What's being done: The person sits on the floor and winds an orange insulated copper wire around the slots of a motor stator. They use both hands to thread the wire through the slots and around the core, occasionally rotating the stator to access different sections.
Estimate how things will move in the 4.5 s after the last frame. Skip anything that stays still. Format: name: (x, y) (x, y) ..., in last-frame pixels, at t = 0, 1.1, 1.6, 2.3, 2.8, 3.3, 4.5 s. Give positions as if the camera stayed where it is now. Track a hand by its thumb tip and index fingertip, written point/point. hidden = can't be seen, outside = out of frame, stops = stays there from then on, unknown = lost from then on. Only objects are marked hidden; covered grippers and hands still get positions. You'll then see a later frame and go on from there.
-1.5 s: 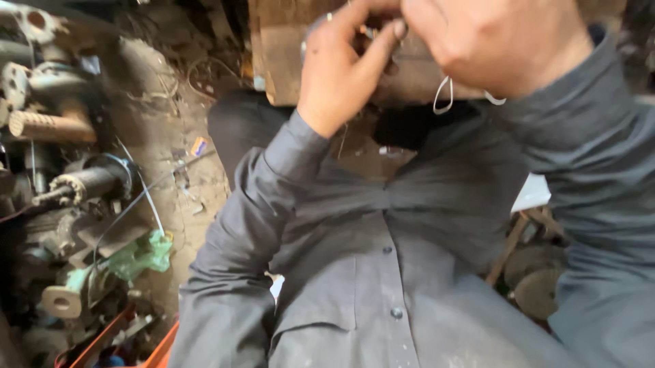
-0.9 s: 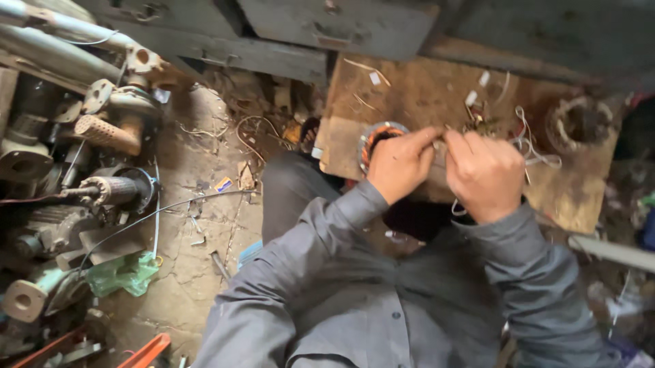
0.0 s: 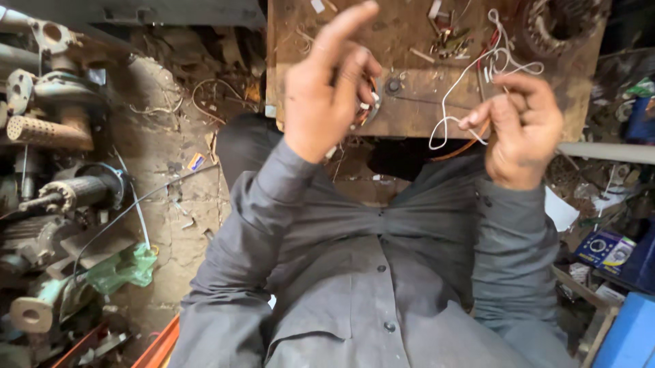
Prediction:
motor stator with copper windings: (358, 104) (358, 104) (358, 104) (358, 104) (358, 104) (358, 104) (450, 77)
orange insulated copper wire: (463, 148) (415, 284) (452, 281) (525, 267) (569, 257) (594, 261) (523, 300)
left hand: (355, 52)/(360, 9) (344, 96)/(335, 64) (348, 104)/(357, 76) (288, 67)/(287, 58) (202, 52)/(202, 52) (366, 122)/(300, 59) (415, 149)/outside
right hand: (499, 96)/(500, 85) outside/(506, 365) outside outside (532, 364)/outside (529, 364)/outside (579, 337)/(607, 325)

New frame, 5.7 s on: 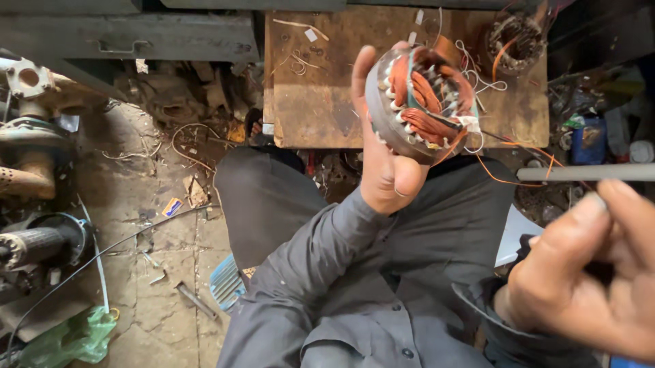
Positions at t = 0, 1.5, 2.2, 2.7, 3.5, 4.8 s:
motor stator with copper windings: (420, 104) (409, 134) (404, 136) (401, 129) (402, 127) (391, 123)
orange insulated copper wire: (527, 182) (521, 185) (522, 187) (490, 165) (498, 173) (501, 275)
left hand: (403, 194)/(374, 52) (436, 234)/(339, 101) (433, 236)/(338, 104) (441, 181)/(347, 97) (422, 217)/(343, 96) (392, 218)/(326, 90)
right hand: (567, 221)/(588, 198) (478, 194)/(491, 182) (463, 204)/(471, 190) (451, 180)/(470, 174) (441, 178)/(461, 181) (420, 167)/(437, 151)

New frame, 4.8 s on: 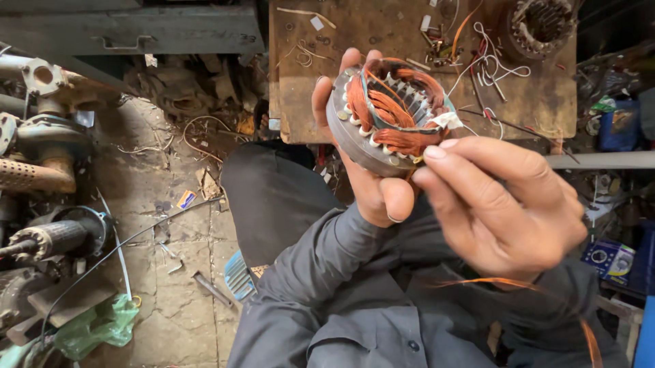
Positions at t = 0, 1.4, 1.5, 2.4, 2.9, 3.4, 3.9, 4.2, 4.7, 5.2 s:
motor stator with copper windings: (390, 117) (397, 126) (398, 126) (406, 132) (403, 128) (402, 127) (410, 123) (415, 120) (415, 123) (419, 125)
orange insulated copper wire: (507, 282) (467, 259) (471, 264) (478, 260) (470, 268) (469, 268) (467, 271) (465, 275) (459, 271) (455, 272)
left hand: (390, 220)/(322, 82) (450, 218)/(342, 113) (451, 220)/(341, 114) (457, 245)/(334, 117) (432, 239)/(338, 102) (414, 233)/(332, 87) (379, 191)/(358, 83) (379, 180)/(369, 83) (415, 215)/(353, 79) (431, 229)/(358, 84)
right hand: (421, 163)/(439, 147) (456, 177)/(457, 164) (457, 175)/(459, 159) (462, 169)/(479, 161) (476, 160)/(493, 155) (465, 164)/(477, 153) (478, 166)/(493, 149) (468, 176)/(492, 154) (452, 174)/(487, 146) (468, 170)/(495, 154)

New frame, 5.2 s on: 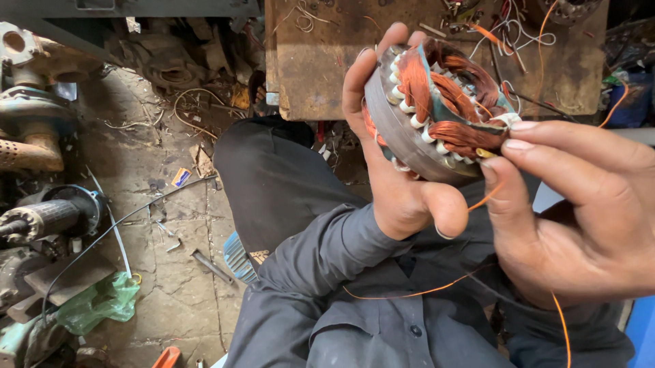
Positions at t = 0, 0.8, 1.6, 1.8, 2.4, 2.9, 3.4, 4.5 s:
motor stator with copper windings: (438, 110) (445, 120) (418, 109) (421, 103) (431, 98) (441, 101) (412, 114) (418, 137)
orange insulated copper wire: (471, 274) (514, 252) (512, 276) (493, 279) (466, 284) (489, 286) (502, 207) (501, 174)
left hand: (450, 231)/(367, 60) (468, 252)/(378, 96) (421, 227)/(345, 53) (402, 215)/(348, 48) (382, 162)/(384, 40) (428, 221)/(371, 49) (468, 219)/(332, 111) (504, 229)/(336, 159)
right hand: (490, 161)/(525, 145) (484, 179)/(533, 174) outside outside (519, 334)/(514, 335) (527, 275)/(531, 268) (528, 202)/(545, 209) (548, 201)/(537, 197)

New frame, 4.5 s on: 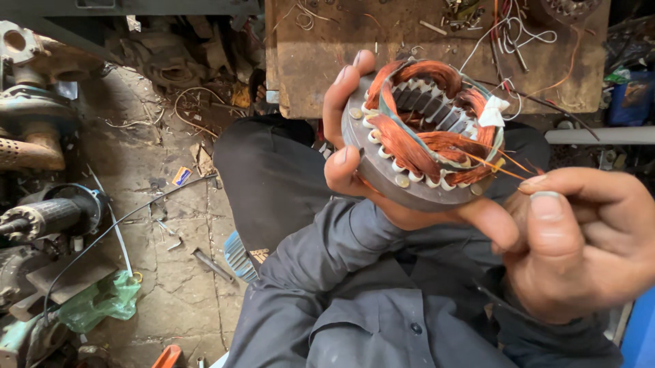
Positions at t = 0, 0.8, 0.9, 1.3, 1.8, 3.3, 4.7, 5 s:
motor stator with copper windings: (423, 133) (411, 90) (419, 82) (441, 70) (468, 64) (409, 90) (409, 87) (408, 100)
orange insulated copper wire: (507, 171) (468, 343) (464, 361) (499, 289) (584, 246) (555, 265) (431, 255) (443, 252)
left hand: (510, 227)/(339, 154) (410, 182)/(333, 56) (387, 152)/(351, 45) (354, 85)/(427, 57) (417, 122)/(409, 52) (417, 213)/(330, 34) (440, 201)/(326, 55) (444, 206)/(338, 72)
right hand: (554, 198)/(543, 194) outside/(616, 357) outside/(617, 351) outside (518, 364)/(527, 348) outside (625, 180)/(616, 180) outside/(510, 367)

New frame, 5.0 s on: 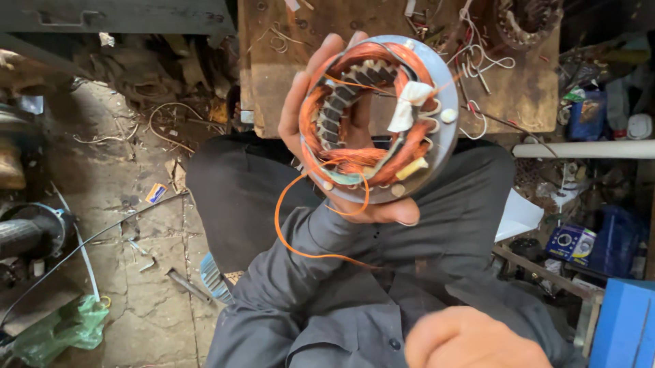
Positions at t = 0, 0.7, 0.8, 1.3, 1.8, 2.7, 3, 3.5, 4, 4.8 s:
motor stator with copper windings: (379, 119) (363, 129) (362, 132) (368, 134) (379, 136) (426, 177) (440, 187) (445, 184) (428, 156) (439, 163)
orange insulated copper wire: (419, 261) (458, 251) (466, 249) (470, 234) (464, 229) (479, 252) (483, 244) (485, 253) (478, 326) (591, 235)
left hand: (416, 220)/(310, 91) (434, 220)/(272, 112) (430, 227)/(266, 120) (433, 227)/(273, 119) (450, 204)/(284, 131) (437, 202)/(365, 222) (467, 206)/(386, 240) (432, 168)/(381, 235) (430, 169)/(418, 252) (412, 180)/(406, 234)
right hand: outside (521, 229)/(546, 226) (512, 233)/(552, 223) (477, 254)/(513, 251) (474, 250)/(503, 246) (519, 226)/(523, 201) (528, 221)/(518, 199) (562, 226)/(532, 215) outside (525, 313)/(537, 317)

